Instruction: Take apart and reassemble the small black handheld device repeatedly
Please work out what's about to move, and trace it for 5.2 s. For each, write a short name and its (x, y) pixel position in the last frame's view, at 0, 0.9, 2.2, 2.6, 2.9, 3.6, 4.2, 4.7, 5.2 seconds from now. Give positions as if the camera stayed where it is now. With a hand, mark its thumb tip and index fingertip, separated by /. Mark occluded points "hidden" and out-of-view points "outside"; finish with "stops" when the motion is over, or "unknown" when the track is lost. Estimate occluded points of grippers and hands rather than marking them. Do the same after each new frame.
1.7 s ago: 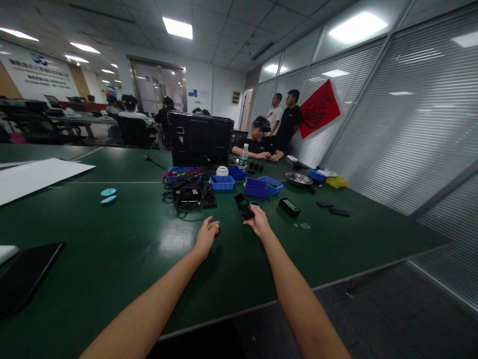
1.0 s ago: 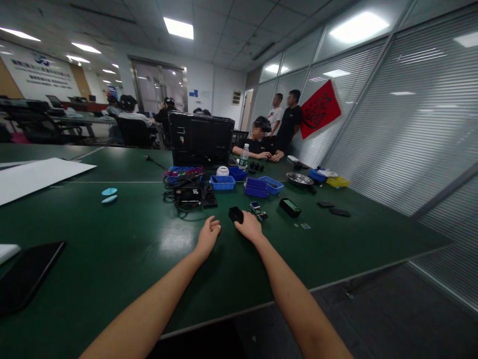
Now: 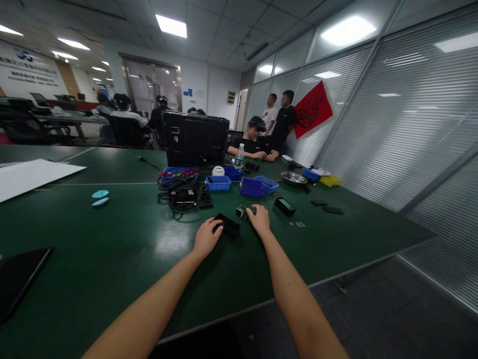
black plastic device shell: (227, 225) (230, 230) (228, 229) (229, 228) (232, 221) (240, 216) (243, 212) (243, 211) (236, 214)
green circuit board with small screen: (244, 212) (246, 213) (229, 222) (228, 225) (232, 218) (241, 212) hidden hidden hidden
left hand: (221, 227)/(223, 222) (225, 234)/(220, 217) (222, 234)/(218, 220) stops
right hand: (248, 210)/(252, 207) (248, 219)/(252, 213) (236, 227)/(232, 217) (234, 227)/(232, 217) (233, 226)/(235, 218) (243, 215)/(247, 214) (242, 218)/(248, 212) (243, 220)/(248, 213) (235, 215)/(241, 210)

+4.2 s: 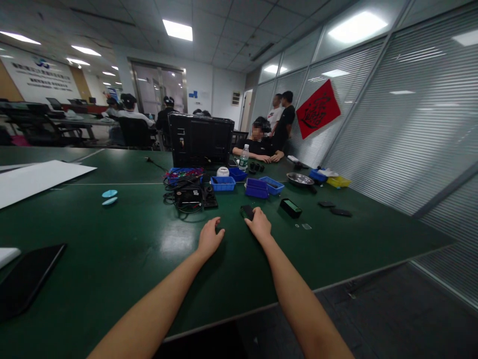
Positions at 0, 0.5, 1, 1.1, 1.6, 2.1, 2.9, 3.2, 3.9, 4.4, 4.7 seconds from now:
black plastic device shell: (248, 213) (248, 212) (241, 215) (241, 215) (239, 216) (241, 215) (238, 217) (255, 200) (225, 232) stops
green circuit board with small screen: hidden hidden hidden hidden hidden hidden hidden (241, 214) (241, 214) (242, 213) (250, 213)
left hand: (222, 230)/(220, 219) (222, 230)/(220, 219) (222, 230)/(221, 219) (222, 230)/(221, 219) (223, 231)/(221, 219) (222, 231)/(222, 220) (223, 231)/(222, 221) (223, 231)/(222, 221) (213, 234)/(221, 217) stops
right hand: (246, 219)/(253, 213) (247, 221)/(253, 214) (240, 216)/(246, 211) (241, 218)/(248, 212) (234, 222)/(247, 210) (240, 221)/(249, 218) (235, 223)/(244, 218) (250, 207)/(260, 201) (230, 224)/(229, 233) (241, 220)/(245, 211) (257, 211)/(258, 211)

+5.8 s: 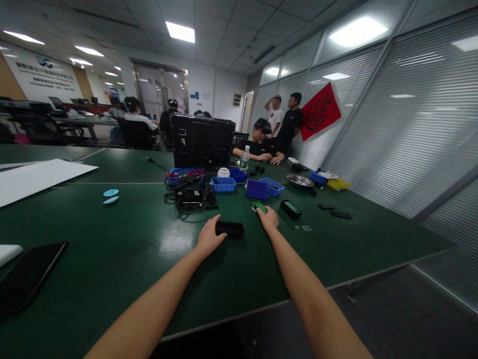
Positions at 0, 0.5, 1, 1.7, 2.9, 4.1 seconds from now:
black plastic device shell: (229, 229) (228, 227) (231, 228) (230, 228) (231, 227) (237, 219)
green circuit board with small screen: (260, 207) (264, 211) (251, 205) (234, 219) (231, 224) (232, 220)
right hand: (258, 209)/(264, 207) (263, 214)/(270, 212) (253, 210)/(251, 205) (239, 227)/(236, 217) (237, 226)/(235, 218) (240, 226)/(243, 214)

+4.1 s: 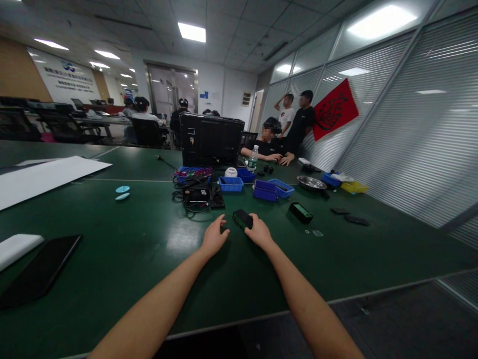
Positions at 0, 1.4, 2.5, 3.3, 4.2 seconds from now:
black plastic device shell: (243, 220) (221, 222) (108, 217) (116, 215) (188, 222)
left hand: (227, 231)/(224, 215) (224, 230)/(216, 212) (122, 218)/(93, 212) (125, 219)/(107, 215) (190, 228)/(182, 216)
right hand: (247, 228)/(250, 216) (242, 221)/(239, 220) stops

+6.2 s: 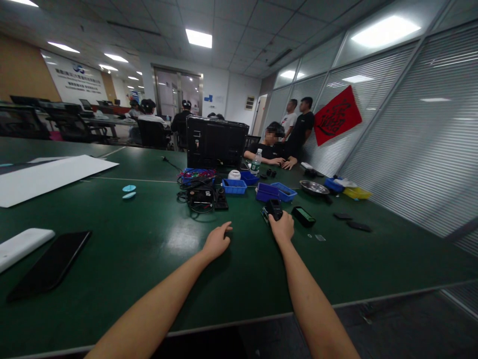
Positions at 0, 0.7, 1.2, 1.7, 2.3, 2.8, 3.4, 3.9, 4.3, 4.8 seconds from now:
black plastic device shell: (274, 209) (250, 220) (242, 230) stops
green circuit board with small screen: (267, 214) (267, 214) (267, 214) (269, 214) (274, 215) (272, 214) (266, 215) (255, 211) (245, 220) (240, 226)
right hand: (271, 214)/(281, 212) (254, 219)/(256, 216) (248, 224)/(250, 232) (268, 220)/(273, 215) (272, 221)/(279, 213) (272, 216)/(279, 212) (268, 219)/(272, 214) (260, 217)/(260, 210) (254, 226)/(249, 215) (247, 230)/(244, 221)

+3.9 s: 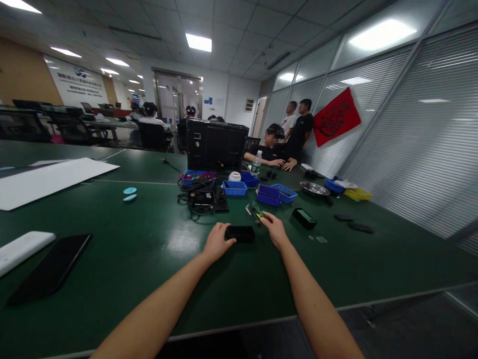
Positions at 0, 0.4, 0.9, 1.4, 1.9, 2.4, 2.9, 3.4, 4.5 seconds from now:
black plastic device shell: (240, 234) (240, 234) (240, 234) (240, 232) (256, 220) (248, 220) (232, 222) (226, 223) (193, 223)
green circuit board with small screen: (255, 213) (246, 223) (241, 228) (240, 229) (257, 216) (245, 221) hidden hidden hidden
left hand: (234, 240)/(231, 225) (233, 240)/(231, 224) (233, 240)/(230, 223) (230, 238)/(227, 220) (229, 236)/(227, 222) (229, 237)/(228, 222) (225, 235)/(229, 223) (233, 236)/(228, 220) (194, 234)/(193, 219)
right hand: (261, 219)/(261, 212) (255, 228)/(250, 217) (248, 232)/(245, 223) (245, 238)/(243, 226) (260, 220)/(264, 220) (250, 227)/(254, 218) (235, 233)/(230, 221) (236, 230)/(228, 222) (236, 232)/(231, 228)

